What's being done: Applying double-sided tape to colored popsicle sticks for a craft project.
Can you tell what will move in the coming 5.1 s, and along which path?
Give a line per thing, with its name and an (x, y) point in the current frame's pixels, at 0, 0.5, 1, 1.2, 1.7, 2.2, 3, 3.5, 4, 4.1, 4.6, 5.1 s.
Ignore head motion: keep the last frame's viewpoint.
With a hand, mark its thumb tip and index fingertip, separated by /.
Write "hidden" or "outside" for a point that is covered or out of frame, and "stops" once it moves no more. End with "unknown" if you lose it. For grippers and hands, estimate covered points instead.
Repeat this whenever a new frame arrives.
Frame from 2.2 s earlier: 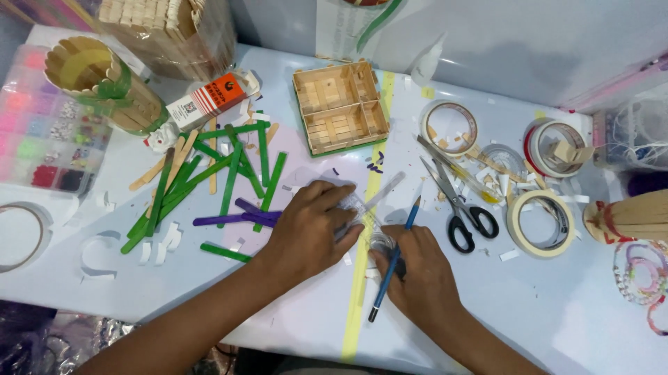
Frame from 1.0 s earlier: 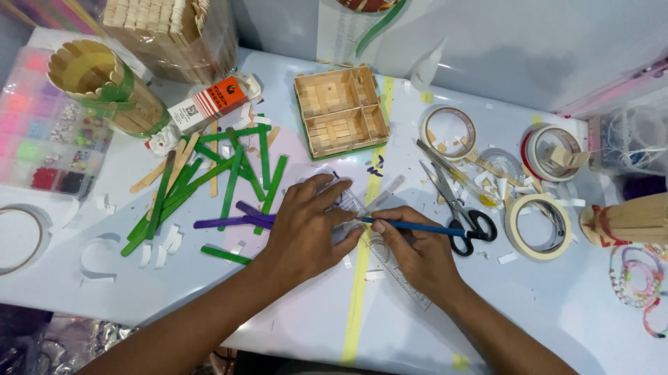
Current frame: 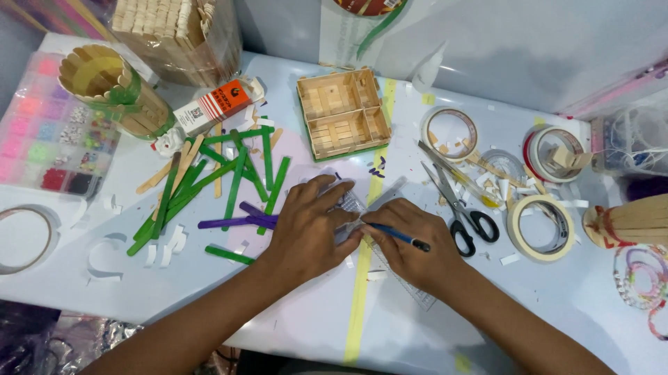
blue pencil: (395, 234) (372, 175) (414, 209) (402, 235) (395, 179) (401, 230) (441, 208) (405, 260) (413, 256) stops
clear plastic stencil ruler: (380, 243) (379, 244) (380, 245) (379, 244) (380, 245) (379, 245) (381, 245) (377, 230) (392, 232) stops
left hand: (359, 230)/(355, 218) (359, 229)/(353, 217) (359, 229)/(355, 217) (361, 230)/(356, 218) (359, 229)/(355, 219) (358, 231)/(354, 219) (357, 230)/(353, 218) (336, 200)/(344, 183) (365, 228)/(363, 198) stops
right hand: (365, 223)/(358, 222) (360, 203)/(365, 209) (375, 217)/(365, 216) (370, 224)/(361, 221) (367, 199)/(364, 203) (367, 220)/(361, 221) (401, 203)/(388, 200) (381, 262)/(398, 229) (389, 255)/(409, 223) stops

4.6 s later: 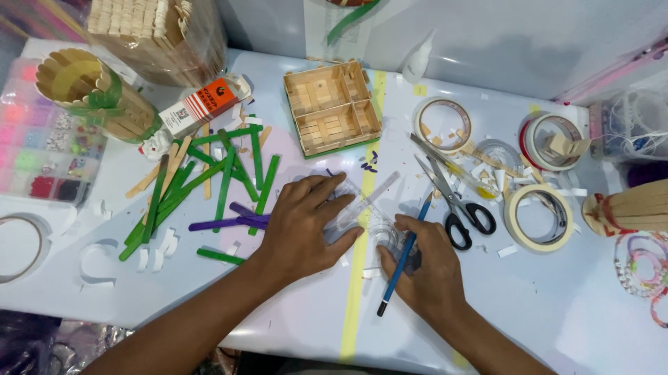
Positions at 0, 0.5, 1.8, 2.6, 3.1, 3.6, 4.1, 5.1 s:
blue pencil: (405, 253) (404, 253) (401, 255) (423, 202) (418, 206) (401, 176) (368, 203) (376, 211)
right hand: (381, 251)/(398, 221) (380, 250)/(398, 222) (380, 253)/(392, 226) (377, 199)/(371, 209) (372, 202)/(367, 209) (368, 192)/(370, 209) (343, 211)/(361, 209) (349, 213)/(350, 207)

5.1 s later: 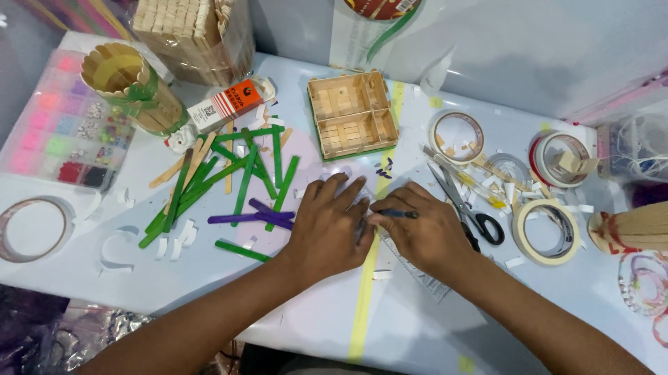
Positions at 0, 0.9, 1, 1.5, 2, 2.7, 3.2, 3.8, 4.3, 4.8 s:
blue pencil: (395, 214) (408, 224) (426, 208) (416, 244) (421, 244) (417, 244) (416, 245) (414, 250) (454, 200) (440, 201)
clear plastic stencil ruler: (390, 241) (390, 240) (392, 240) (392, 224) (405, 216) (401, 222) (400, 225) (401, 228) stops
left hand: (371, 221)/(367, 202) (372, 221)/(369, 202) (373, 220)/(369, 201) (363, 219)/(369, 203) (346, 202)/(366, 174) (361, 218)/(379, 197) (373, 217)/(380, 201) (388, 218)/(379, 199) stops
right hand: (368, 213)/(369, 208) (378, 218)/(370, 216) (389, 211)/(380, 209) (396, 232)/(402, 214) (398, 243)/(420, 210) (396, 238)/(418, 215) (398, 240)/(413, 219) (399, 238)/(407, 222) (410, 204)/(405, 202) (397, 202)/(391, 200)

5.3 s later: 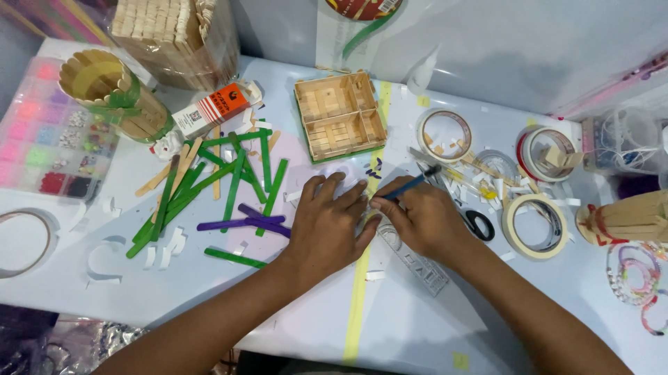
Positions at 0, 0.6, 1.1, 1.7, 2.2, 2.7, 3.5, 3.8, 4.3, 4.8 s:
blue pencil: (406, 187) (403, 207) (413, 203) (415, 176) (406, 245) (416, 234) (409, 238) stops
clear plastic stencil ruler: (392, 232) (390, 236) (391, 236) (391, 234) (395, 226) (404, 209) (397, 215) (397, 215) (396, 216) (398, 221)
left hand: (377, 219)/(366, 200) (375, 218)/(365, 200) (374, 218)/(366, 200) (377, 218)/(366, 201) (369, 210)/(369, 199) (342, 184)/(356, 174) (352, 195)/(365, 180) (353, 196)/(365, 182) (376, 211)/(376, 199) (384, 214)/(373, 200)
right hand: (377, 199)/(377, 197) (372, 205)/(370, 206) (374, 206)/(371, 207) (376, 195)/(378, 211) (387, 248)/(406, 213) (399, 233)/(424, 203) (398, 235)/(415, 209) (397, 235)/(414, 209) (397, 236)/(414, 210) (400, 237)/(408, 214)

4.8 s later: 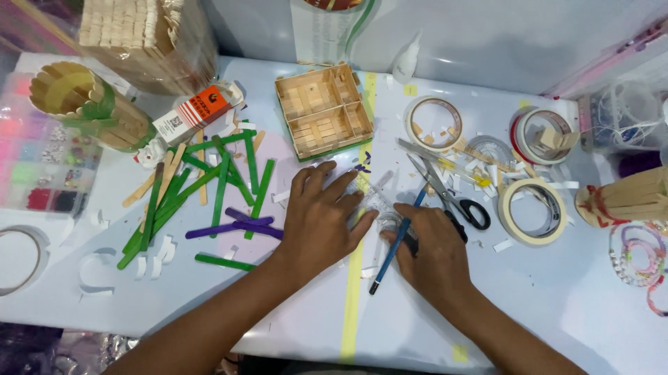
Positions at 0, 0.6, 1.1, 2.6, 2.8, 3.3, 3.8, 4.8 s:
blue pencil: (399, 237) (442, 181) (424, 182) (387, 177) (405, 163) (409, 180) (406, 218) (410, 215)
right hand: (391, 233)/(397, 209) (397, 191)/(388, 193) (383, 190)/(381, 208) (372, 189)/(371, 189) (374, 185)/(368, 198) (377, 193)/(370, 196) (387, 226)/(401, 196) (391, 222)/(407, 196)

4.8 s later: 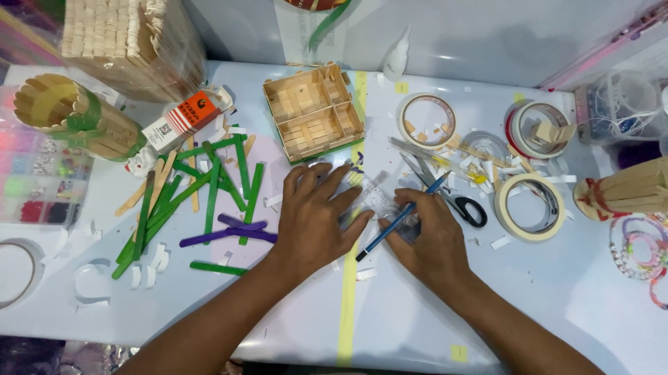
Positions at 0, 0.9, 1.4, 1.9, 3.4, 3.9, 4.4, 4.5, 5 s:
blue pencil: (403, 216) (447, 176) (423, 176) (418, 181) (397, 165) (397, 164) (403, 226) (403, 224) (413, 217)
left hand: (368, 210)/(358, 190) (372, 207)/(356, 191) (372, 206)/(356, 190) (372, 207)/(355, 191) (370, 207)/(355, 192) (370, 206)/(355, 191) (372, 209)/(355, 193) (373, 210)/(357, 192) (338, 217)/(346, 175)
right hand: (384, 223)/(399, 196) (392, 180)/(385, 173) (378, 190)/(372, 188) (373, 187)/(368, 186) (363, 186)/(359, 191) (369, 183)/(359, 185) (388, 232)/(398, 204) (386, 230)/(399, 201) (390, 226)/(412, 197)

